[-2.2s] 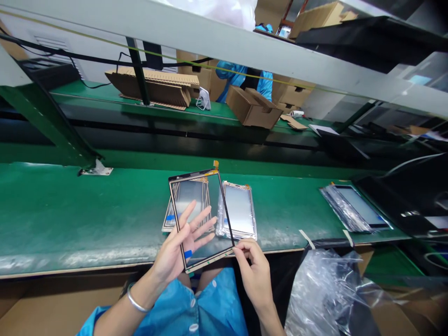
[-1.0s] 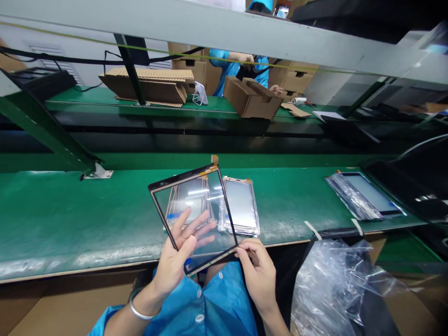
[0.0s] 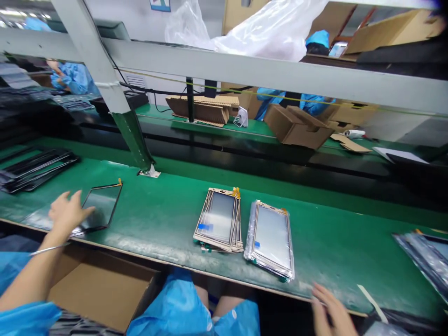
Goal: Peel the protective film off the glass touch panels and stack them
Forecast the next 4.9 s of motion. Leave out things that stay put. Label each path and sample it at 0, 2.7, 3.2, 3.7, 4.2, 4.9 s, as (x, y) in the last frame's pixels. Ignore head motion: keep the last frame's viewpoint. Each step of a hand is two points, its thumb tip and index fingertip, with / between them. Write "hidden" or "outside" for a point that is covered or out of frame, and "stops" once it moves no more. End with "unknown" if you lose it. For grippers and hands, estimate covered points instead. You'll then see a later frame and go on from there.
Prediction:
black-framed glass touch panel: (218, 217) (219, 259) (224, 275) (237, 248) (248, 226) (232, 233)
left hand: (103, 195)/(96, 192) (210, 248)/(225, 233) (218, 277)/(235, 261) unknown

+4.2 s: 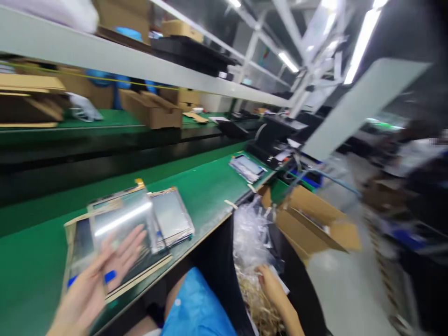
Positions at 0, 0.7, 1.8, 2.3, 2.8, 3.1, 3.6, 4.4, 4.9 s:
black-framed glass touch panel: (128, 239) (109, 264) (97, 266) (3, 296) outside outside stops
black-framed glass touch panel: (83, 247) (83, 247) (83, 247) (83, 247) (83, 247) (83, 247) (85, 258) (77, 320) outside
tan adhesive backing strip: hidden hidden hidden hidden hidden hidden hidden (105, 238) (142, 275)
left hand: (114, 244)/(120, 223) (73, 296)/(74, 262) (65, 302)/(51, 277) outside outside (29, 302)/(36, 289) (71, 270)/(68, 255) (73, 311)/(101, 280) outside/(120, 308)
right hand: (256, 260)/(255, 267) (160, 270)/(158, 278) (158, 265)/(157, 270) unknown

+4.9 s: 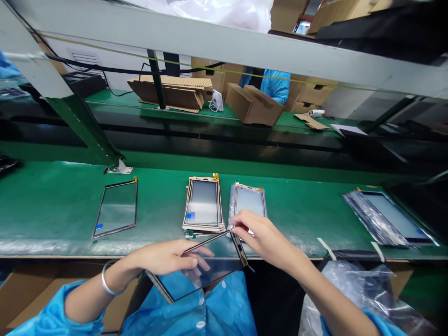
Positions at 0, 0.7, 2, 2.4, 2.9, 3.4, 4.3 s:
black-framed glass touch panel: (198, 266) (196, 267) (219, 238) (224, 253) (224, 245) (215, 221) (206, 219)
tan adhesive backing strip: (239, 247) (301, 269) hidden hidden hidden hidden hidden
left hand: (200, 262)/(215, 255) (190, 246)/(206, 245) (215, 231)/(219, 223) (213, 252)/(220, 245) (213, 248)/(219, 239) (207, 220)/(210, 208) (197, 223)/(203, 211)
right hand: (235, 229)/(233, 231) (347, 263)/(350, 273) (332, 316)/(325, 317) (270, 232)/(266, 239) (270, 230)/(266, 234) (246, 265)/(241, 263) (241, 256)/(238, 256)

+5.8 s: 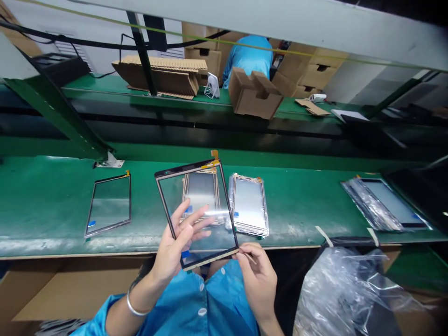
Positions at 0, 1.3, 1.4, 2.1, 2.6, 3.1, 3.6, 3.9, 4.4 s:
black-framed glass touch panel: (197, 214) (9, 224) (6, 218) (26, 210) stops
black-framed glass touch panel: (201, 193) (201, 193) (201, 193) (196, 201) (203, 244) (204, 248) (189, 265) (190, 267) (187, 263)
tan adhesive backing strip: hidden hidden hidden hidden (219, 200) (230, 211) (231, 246) (233, 249) (355, 293)
left hand: (190, 224)/(188, 202) (0, 222)/outside (1, 212)/outside (171, 198)/(192, 210) (197, 240)/(209, 225) (198, 244)/(209, 234) (190, 261)/(204, 252) (192, 266)/(204, 258) (181, 243)/(196, 239)
right hand: (239, 253)/(240, 251) (261, 245)/(260, 235) (234, 245)/(233, 233) (207, 224)/(190, 215) (250, 199)/(237, 213) (249, 213)/(241, 229) (231, 227)/(228, 228) (229, 230)/(227, 236) (365, 264)/(366, 279)

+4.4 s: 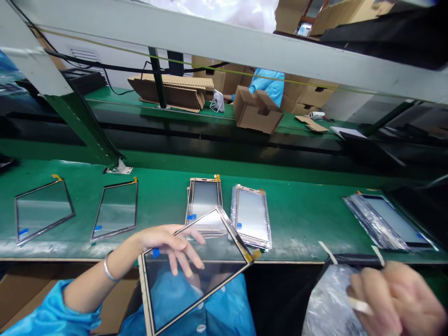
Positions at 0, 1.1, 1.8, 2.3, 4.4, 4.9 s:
black-framed glass touch panel: (193, 271) (194, 205) (214, 220) (211, 219) (153, 201) (163, 195)
left hand: (190, 249)/(204, 246) (190, 205)/(196, 193) (204, 222)/(212, 204) (203, 224)/(210, 209) (150, 198)/(139, 187) (197, 208)/(197, 197)
right hand: (367, 276)/(369, 292) outside (250, 258)/(248, 260) (234, 240)/(232, 246) (234, 241)/(230, 234) (213, 222)/(215, 211)

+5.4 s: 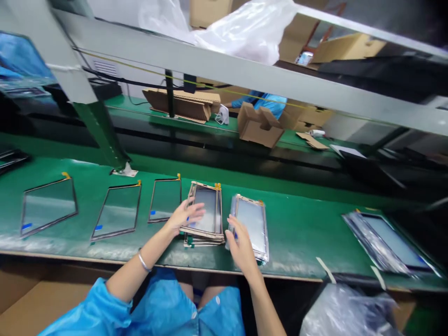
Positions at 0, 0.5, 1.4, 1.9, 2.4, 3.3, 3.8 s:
black-framed glass touch panel: (250, 225) (250, 225) (248, 225) (258, 222) (250, 226) (245, 228) (235, 242)
clear protective film: hidden (248, 225) (248, 225) (257, 222) (249, 226) (245, 228) (296, 216)
left hand: (200, 207)/(197, 197) (232, 228)/(233, 226) (244, 203)/(238, 203) (258, 196)/(263, 201) (238, 211)/(240, 205) (234, 209)/(234, 206) (228, 241)/(225, 238)
right hand: (228, 232)/(226, 220) (264, 235)/(264, 229) (267, 235)/(263, 228) (270, 230)/(265, 226) (242, 267)/(242, 249) (247, 241)/(238, 243) (317, 220)/(314, 226)

